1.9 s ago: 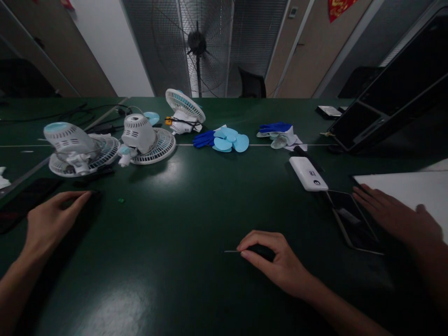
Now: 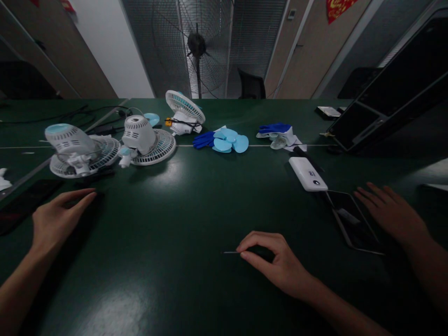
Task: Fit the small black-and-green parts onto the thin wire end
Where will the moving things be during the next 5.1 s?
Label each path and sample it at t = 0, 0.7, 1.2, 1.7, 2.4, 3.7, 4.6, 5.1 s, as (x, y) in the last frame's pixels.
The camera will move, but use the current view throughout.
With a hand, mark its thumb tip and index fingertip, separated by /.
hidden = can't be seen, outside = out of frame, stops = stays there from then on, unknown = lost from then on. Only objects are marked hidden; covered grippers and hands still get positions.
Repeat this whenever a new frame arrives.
small black plastic housing: (98, 195) (100, 195) (103, 194) (101, 196) (102, 197) (110, 197) (216, 250) (217, 251)
tiny green circuit board: hidden hidden hidden hidden hidden (110, 195) (219, 250) hidden
left hand: (96, 196)/(91, 192) (100, 196)/(93, 193) (95, 202)/(97, 193) (97, 205)/(96, 197) (103, 201)/(96, 196) (107, 206)/(107, 199) (215, 255)/(220, 249) (217, 257)/(220, 251)

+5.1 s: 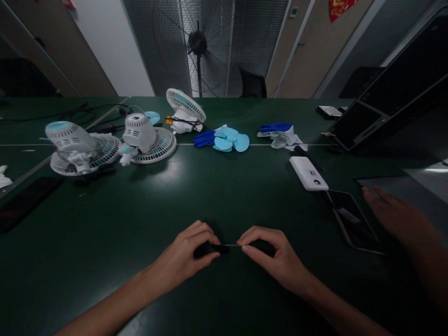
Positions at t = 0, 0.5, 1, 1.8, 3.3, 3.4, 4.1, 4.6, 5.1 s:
small black plastic housing: (218, 249) (211, 251) (127, 196) stops
left hand: (217, 256)/(220, 249) (205, 255)/(216, 249) (127, 201)/(127, 193) (104, 203)/(104, 197) (121, 196)/(120, 189) (125, 196)/(124, 190) (125, 200)/(124, 191) (124, 199)/(123, 192) (126, 199)/(123, 197)

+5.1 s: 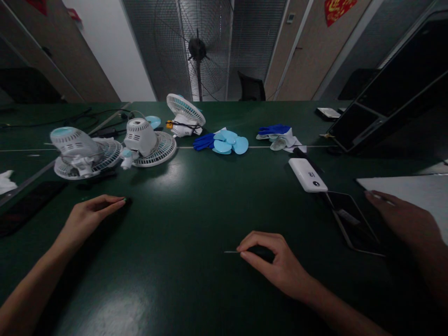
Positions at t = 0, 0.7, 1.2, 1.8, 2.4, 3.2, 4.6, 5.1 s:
small black plastic housing: (126, 201) (126, 203) (128, 202) (218, 251) (215, 250) (211, 246) (112, 198) (111, 197)
left hand: (127, 202)/(124, 200) (124, 207)/(124, 202) (127, 206)/(127, 201) (220, 258)/(231, 250) (219, 257)/(226, 250) (210, 249)/(218, 243) (114, 206)/(108, 197) (114, 205)/(109, 196)

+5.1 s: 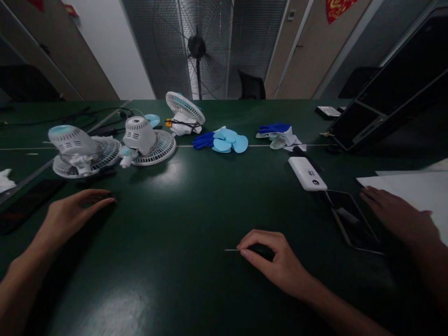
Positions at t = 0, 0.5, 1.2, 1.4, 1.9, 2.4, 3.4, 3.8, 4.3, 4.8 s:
small black plastic housing: (111, 196) (111, 196) (106, 196) (108, 195) (196, 231) (212, 251) (213, 252) (146, 195) (112, 191) (115, 190)
tiny green circuit board: hidden hidden hidden (107, 194) (198, 231) (214, 251) hidden hidden hidden (104, 189)
left hand: (113, 204)/(108, 194) (110, 202)/(107, 195) (112, 199)/(105, 194) (112, 199)/(105, 192) (194, 237)/(200, 222) (210, 257)/(216, 240) (206, 260)/(218, 249) (144, 201)/(145, 191) (103, 201)/(100, 194) (103, 195)/(98, 190)

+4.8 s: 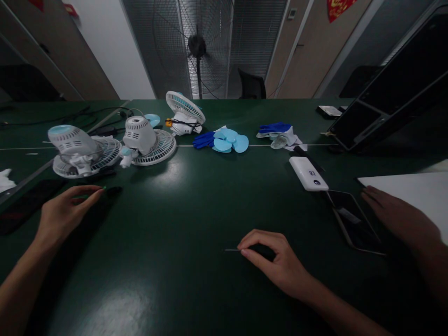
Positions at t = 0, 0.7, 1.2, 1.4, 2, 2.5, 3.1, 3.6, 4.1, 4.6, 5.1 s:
small black-handled screwdriver: (254, 247) (253, 248) (253, 248) (253, 248) (252, 248) (249, 255) (248, 255) (246, 256) (249, 246) stops
small black plastic housing: (113, 191) (113, 191) (117, 189) (119, 189) (200, 241) (211, 255) (210, 255) (212, 254) (210, 255) (129, 199) (111, 201)
tiny green circuit board: (104, 189) (114, 186) (142, 203) (155, 211) (202, 241) (214, 255) (212, 256) (215, 253) hidden hidden hidden
left hand: (103, 195)/(98, 190) (115, 191)/(110, 188) (118, 191)/(112, 187) (121, 192)/(117, 186) (202, 246)/(211, 237) (210, 260)/(220, 244) (212, 262)/(221, 241) (212, 263)/(221, 240) (208, 265)/(220, 245) (132, 206)/(135, 196) (99, 215)/(100, 210)
right hand: (243, 251)/(238, 253) (242, 251)/(238, 254) (242, 250)/(237, 253) (242, 252)/(238, 253) (241, 251)/(237, 253) (238, 261)/(233, 261) (235, 261)/(230, 261) (232, 260)/(225, 260) (237, 249)/(231, 250) stops

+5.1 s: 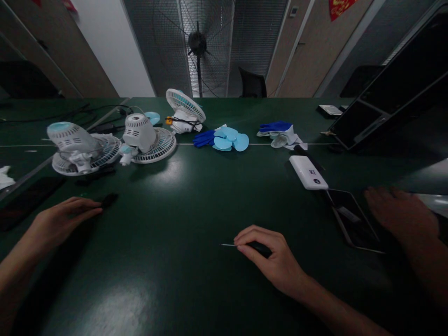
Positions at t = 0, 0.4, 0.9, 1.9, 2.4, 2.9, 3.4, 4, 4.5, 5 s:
small black plastic housing: (109, 200) (109, 200) (109, 200) (114, 197) (123, 200) (211, 245) (211, 246) (213, 247) (135, 197) (117, 194)
left hand: (99, 212)/(99, 207) (100, 205)/(96, 201) (117, 197)/(111, 195) (114, 198)/(110, 194) (124, 200)/(123, 197) (221, 252)/(223, 244) (216, 252)/(222, 236) (214, 254)/(219, 244) (134, 203)/(131, 197) unknown

